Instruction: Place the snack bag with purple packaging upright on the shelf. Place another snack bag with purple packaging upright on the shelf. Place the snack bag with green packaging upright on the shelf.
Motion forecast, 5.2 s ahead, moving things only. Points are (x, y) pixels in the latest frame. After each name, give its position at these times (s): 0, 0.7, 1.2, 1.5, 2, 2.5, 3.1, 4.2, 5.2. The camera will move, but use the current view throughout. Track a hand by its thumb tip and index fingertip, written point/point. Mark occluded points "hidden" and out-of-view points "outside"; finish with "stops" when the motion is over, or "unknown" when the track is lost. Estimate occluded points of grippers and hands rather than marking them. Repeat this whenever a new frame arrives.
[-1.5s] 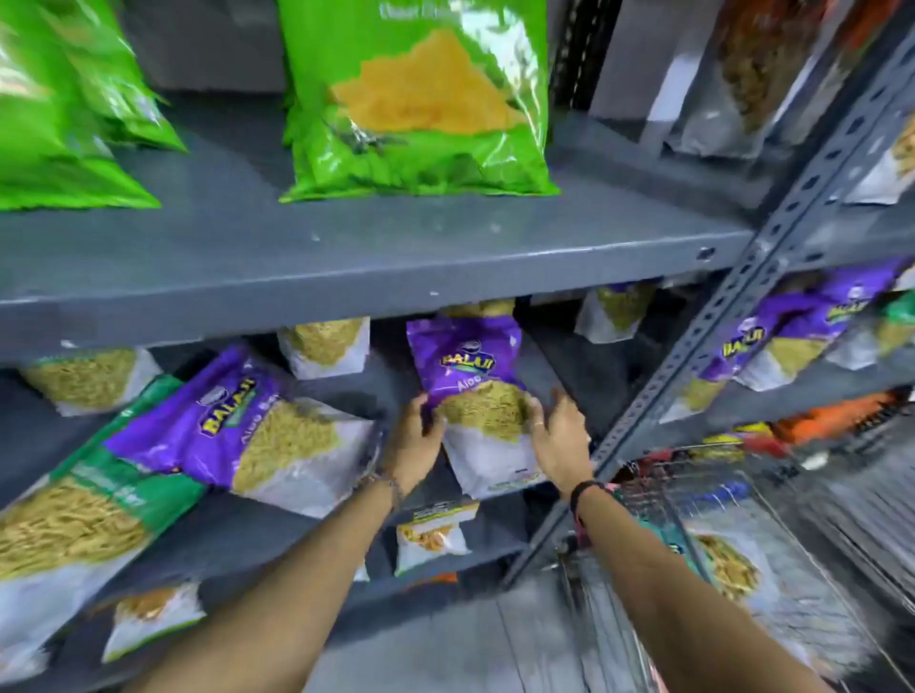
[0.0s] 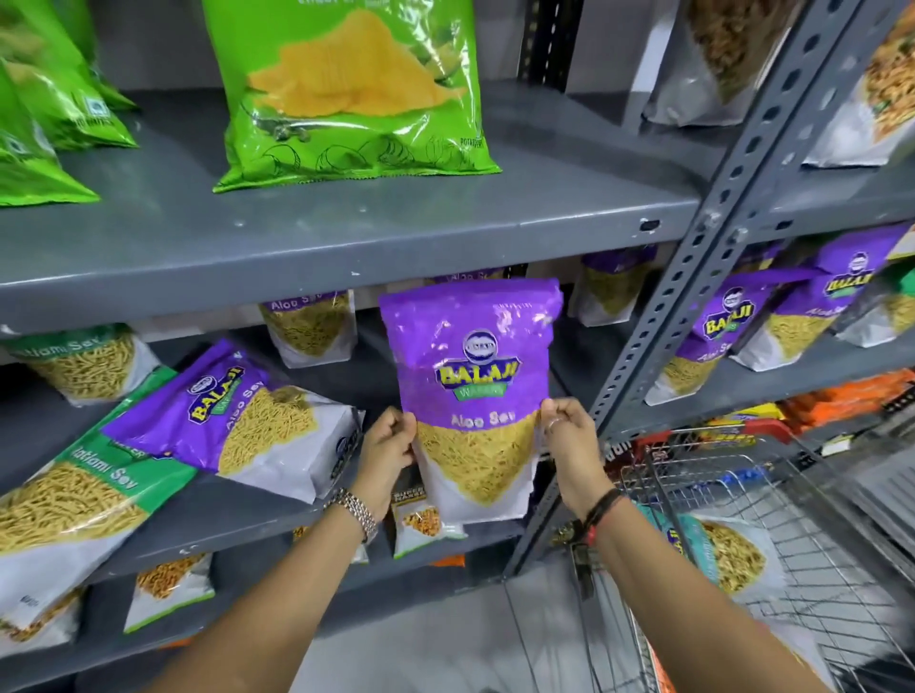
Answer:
purple Aloo Sev snack bag: (475, 400) (496, 337) stops
purple Aloo Sev snack bag: (246, 423) (246, 423) (252, 420) (253, 420) (317, 468) (404, 459) (335, 370) stops
green Ratlami Sev snack bag: (79, 500) (79, 500) (79, 500) (79, 500) (79, 500) (79, 500) (79, 500) (79, 497) (85, 531)
left hand: (415, 419)/(417, 428) (394, 341)/(404, 340) (201, 463)/(210, 462) (225, 452)/(235, 458) (260, 491)/(266, 503) (331, 478)/(347, 473) (277, 376)/(286, 378) (56, 468)/(66, 481) (51, 541)/(63, 538)
right hand: (546, 411)/(543, 418) (546, 365)/(543, 358) (348, 385)/(346, 401) (287, 383)/(310, 390) (385, 481)/(384, 487) (474, 499)/(474, 510) (405, 384)/(398, 380) (152, 531)/(138, 531) (219, 520)/(204, 524)

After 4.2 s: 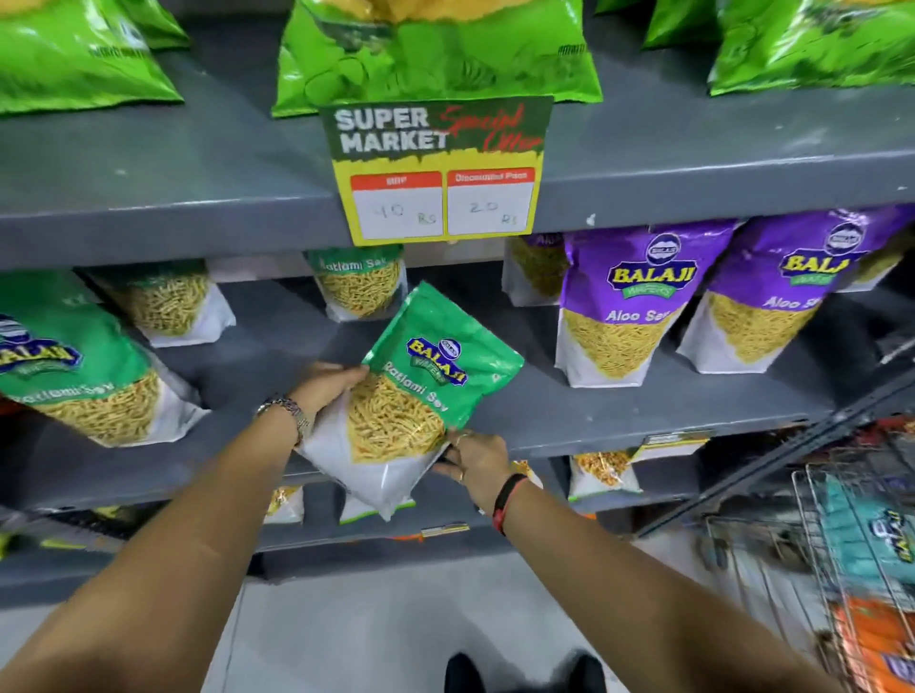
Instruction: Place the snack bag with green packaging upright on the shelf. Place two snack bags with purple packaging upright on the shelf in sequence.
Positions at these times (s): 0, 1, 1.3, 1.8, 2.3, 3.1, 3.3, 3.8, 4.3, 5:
purple Aloo Sev snack bag: (632, 303) (632, 303) (632, 303) (632, 303) (632, 303) (632, 303) (629, 306) (603, 310) stops
green Ratlami Sev snack bag: (410, 397) (497, 422) (412, 342) (402, 319) (347, 328) stops
left hand: (373, 371)/(369, 384) (427, 430)/(435, 429) (355, 348)/(360, 351) (359, 360)/(362, 348) (307, 370)/(305, 349) (509, 386)/(514, 377) (567, 369)/(559, 342) (556, 375)/(549, 348) (643, 396)/(655, 384) (731, 369)/(715, 333)
right hand: (443, 438)/(432, 436) (567, 433)/(560, 435) (478, 341)/(472, 342) (459, 377)/(449, 353) (398, 390)/(399, 365) (682, 367)/(682, 361) (666, 357)/(669, 344) (636, 370)/(623, 350) (789, 381)/(776, 368) (823, 333)/(787, 338)

